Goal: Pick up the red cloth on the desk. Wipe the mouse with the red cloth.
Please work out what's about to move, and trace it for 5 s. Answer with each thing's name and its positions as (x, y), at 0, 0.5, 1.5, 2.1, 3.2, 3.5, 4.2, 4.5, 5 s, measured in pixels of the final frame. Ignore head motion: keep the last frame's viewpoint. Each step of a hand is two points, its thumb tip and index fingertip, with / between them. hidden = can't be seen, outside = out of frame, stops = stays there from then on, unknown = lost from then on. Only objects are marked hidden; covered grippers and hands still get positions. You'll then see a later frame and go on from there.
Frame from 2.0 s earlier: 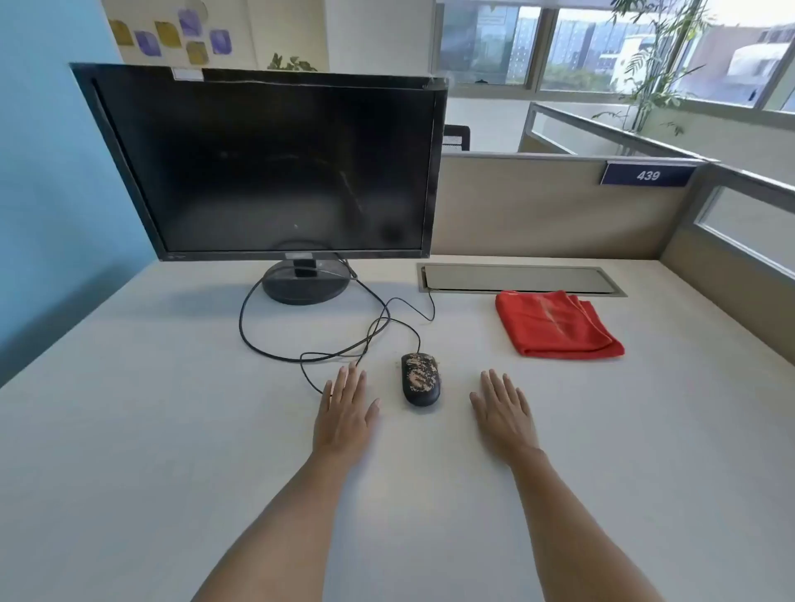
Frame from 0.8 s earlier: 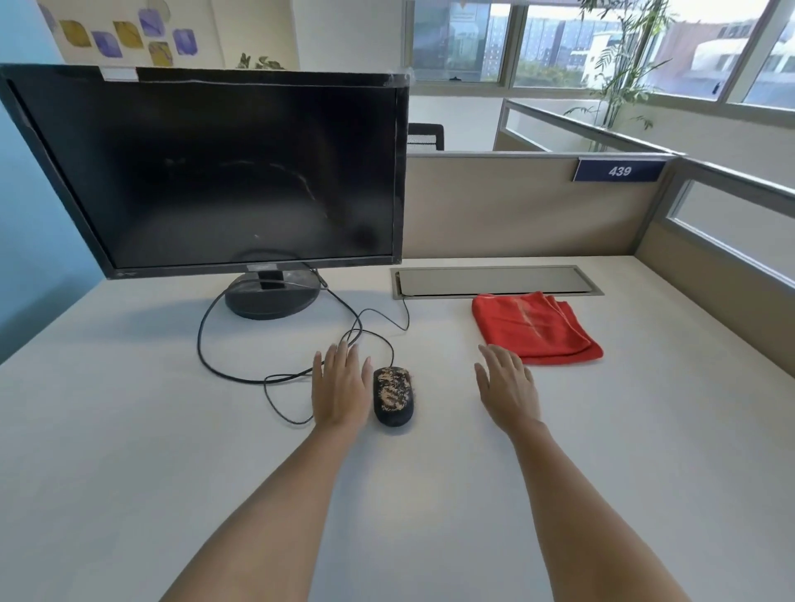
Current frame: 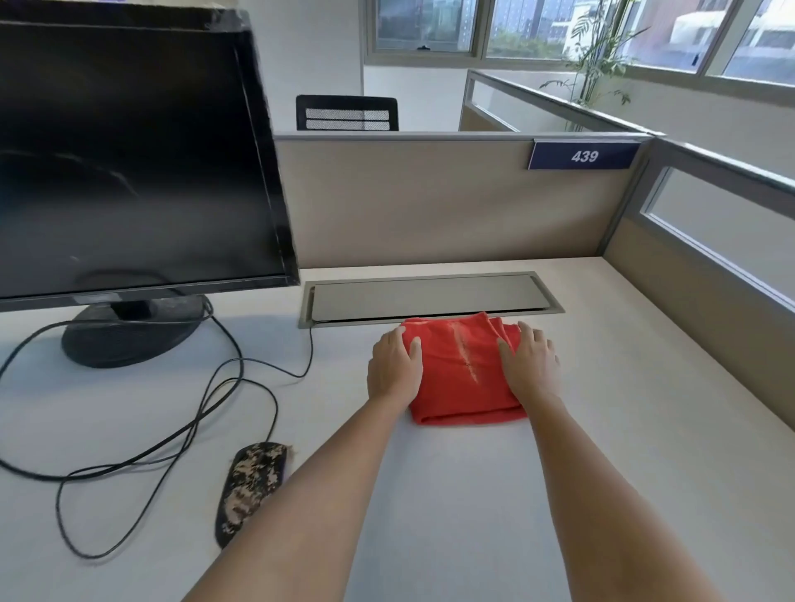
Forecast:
red cloth: (462, 369) (464, 370) (424, 317) (371, 364) (358, 452) (355, 451) (361, 456) (350, 472) (355, 490)
left hand: (414, 337)/(402, 326) (420, 353)/(397, 350) (417, 302)/(415, 309) (344, 319)/(346, 322) (262, 565)/(243, 436) (262, 563)/(243, 435) (260, 569)/(241, 437) stops
right hand: (502, 339)/(521, 324) (496, 344)/(522, 341) (416, 344)/(410, 312) (394, 312)/(405, 301) (303, 458)/(285, 422) (300, 447)/(282, 417) (280, 442)/(271, 425) (285, 436)/(272, 431) (284, 435)/(268, 429)

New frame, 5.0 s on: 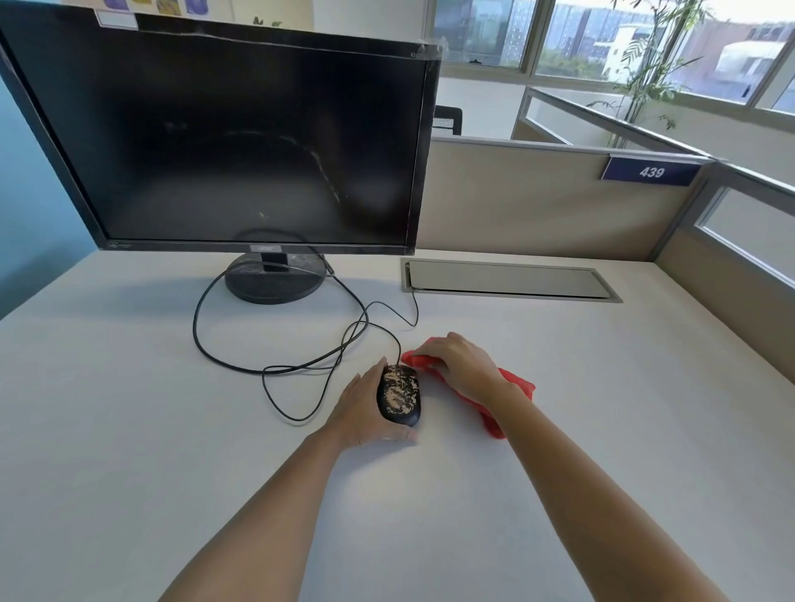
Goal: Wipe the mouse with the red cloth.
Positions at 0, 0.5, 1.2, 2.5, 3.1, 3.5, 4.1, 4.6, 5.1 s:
red cloth: (481, 397) (475, 393) (457, 381) (457, 394) (451, 393) (452, 397) (458, 409) (454, 411) (451, 405)
left hand: (421, 436)/(384, 358) (420, 440)/(379, 353) (422, 439)/(372, 344) (421, 439)/(373, 344) (423, 439)/(374, 345) (421, 439)/(373, 346) (421, 438)/(383, 356) (420, 438)/(389, 362) (420, 436)/(390, 363)
right hand: (425, 356)/(409, 352) (437, 343)/(416, 345) (401, 348)/(390, 348) (416, 347)/(393, 356) (412, 345)/(393, 352) (420, 348)/(402, 347) (429, 358)/(404, 360) (426, 358)/(403, 360) (421, 354)/(404, 355)

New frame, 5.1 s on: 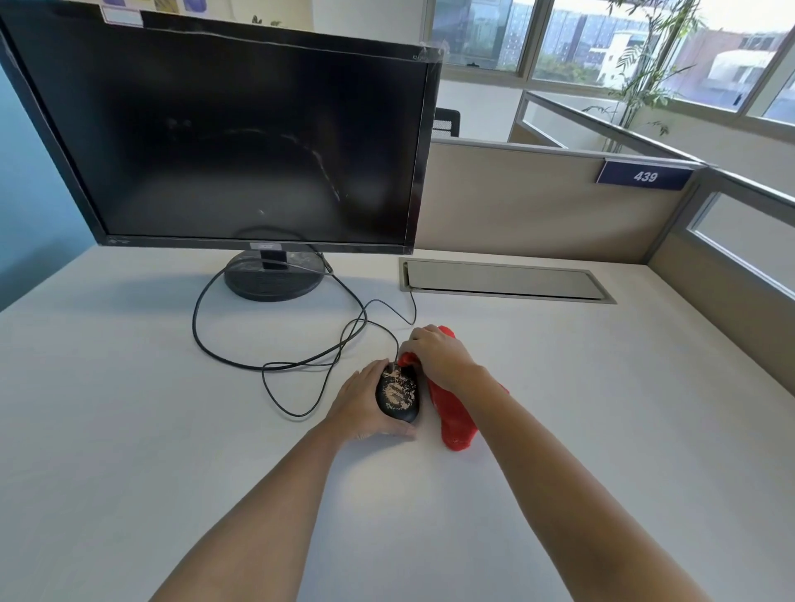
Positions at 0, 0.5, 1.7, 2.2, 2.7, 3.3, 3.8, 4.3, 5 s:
red cloth: (448, 402) (454, 398) (461, 428) (461, 432) (461, 440) (457, 471) (465, 444) (474, 454) (476, 474)
left hand: (417, 433)/(389, 360) (416, 434)/(388, 360) (420, 432)/(389, 360) (419, 434)/(390, 361) (412, 438)/(393, 364) (406, 436)/(385, 362) (400, 425)/(385, 360) (409, 434)/(388, 361) (410, 435)/(389, 362)
right hand: (419, 352)/(402, 353) (418, 349)/(404, 346) (432, 373)/(410, 367) (432, 372)/(408, 368) (435, 376)/(412, 371) (427, 393)/(410, 386) (399, 457)/(391, 443) (419, 413)/(403, 403) (438, 407)/(414, 407)

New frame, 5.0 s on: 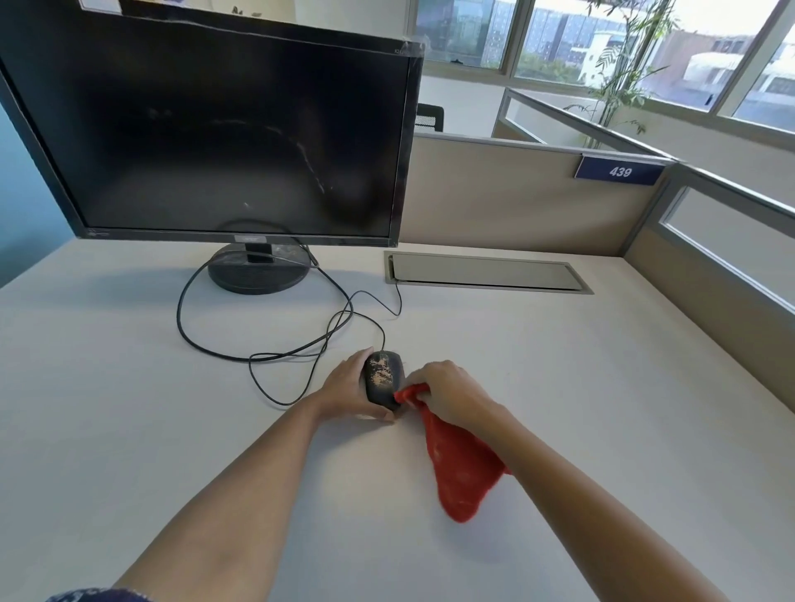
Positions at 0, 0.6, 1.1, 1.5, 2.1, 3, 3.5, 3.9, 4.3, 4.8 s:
red cloth: (460, 454) (465, 439) (422, 395) (438, 403) (439, 394) (448, 393) (447, 401) (427, 398) stops
right hand: (423, 391)/(399, 393) (424, 381)/(402, 385) (404, 339)/(385, 342) (411, 346)/(386, 353) (408, 345)/(388, 347) (417, 337)/(394, 343) (407, 348)/(386, 357) (400, 343)/(377, 347) (404, 336)/(380, 339) (391, 345)/(368, 350)

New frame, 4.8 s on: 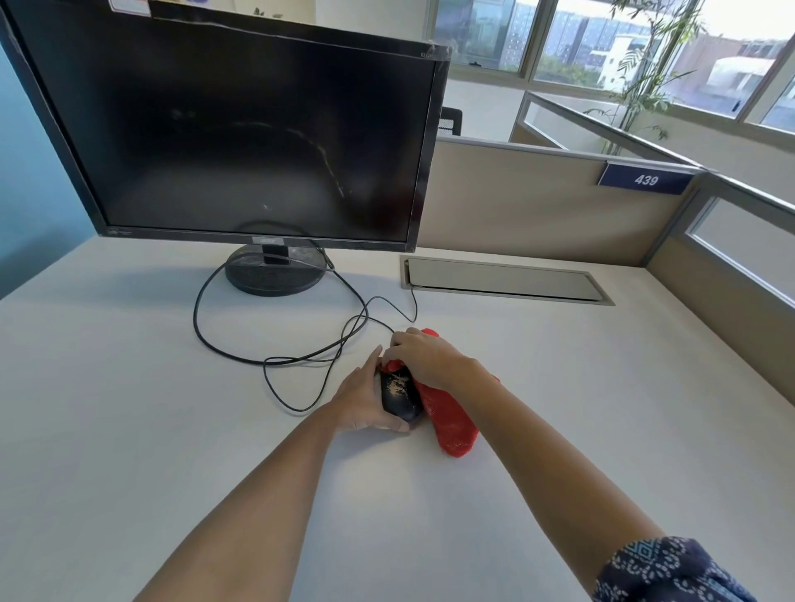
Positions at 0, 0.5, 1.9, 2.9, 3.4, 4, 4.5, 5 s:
red cloth: (447, 407) (442, 411) (436, 397) (463, 412) (459, 418) (450, 425) (457, 421) (463, 425)
left hand: (410, 429)/(379, 346) (410, 431)/(380, 346) (407, 431)/(369, 339) (412, 432)/(373, 341) (413, 433)/(385, 350) (414, 430)/(398, 364) stops
right hand: (407, 354)/(384, 358) (419, 353)/(394, 354) (393, 357)/(373, 366) (424, 364)/(400, 367) (435, 364)/(408, 362) (422, 361)/(398, 361) (425, 361)/(402, 359) (430, 361)/(403, 364)

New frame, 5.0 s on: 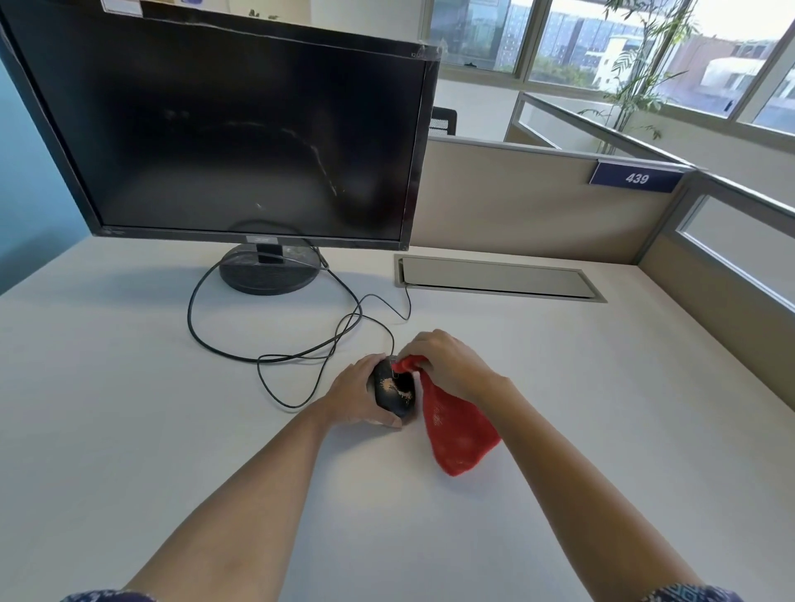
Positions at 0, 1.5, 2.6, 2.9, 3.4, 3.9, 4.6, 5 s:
red cloth: (455, 420) (446, 420) (436, 421) (440, 421) (442, 431) (464, 452) (462, 462) (452, 377)
left hand: (406, 423)/(390, 359) (407, 424)/(393, 361) (402, 426)/(396, 367) (390, 419)/(394, 379) (386, 374)/(402, 361) (385, 371)/(392, 354) (381, 368)/(393, 354) (404, 412)/(379, 353)
right hand: (422, 357)/(396, 360) (416, 357)/(391, 356) (400, 377)/(378, 374) (400, 378)/(380, 369) (409, 378)/(397, 368) (416, 410)/(397, 404) (431, 388)/(405, 384) (453, 323)/(446, 318)

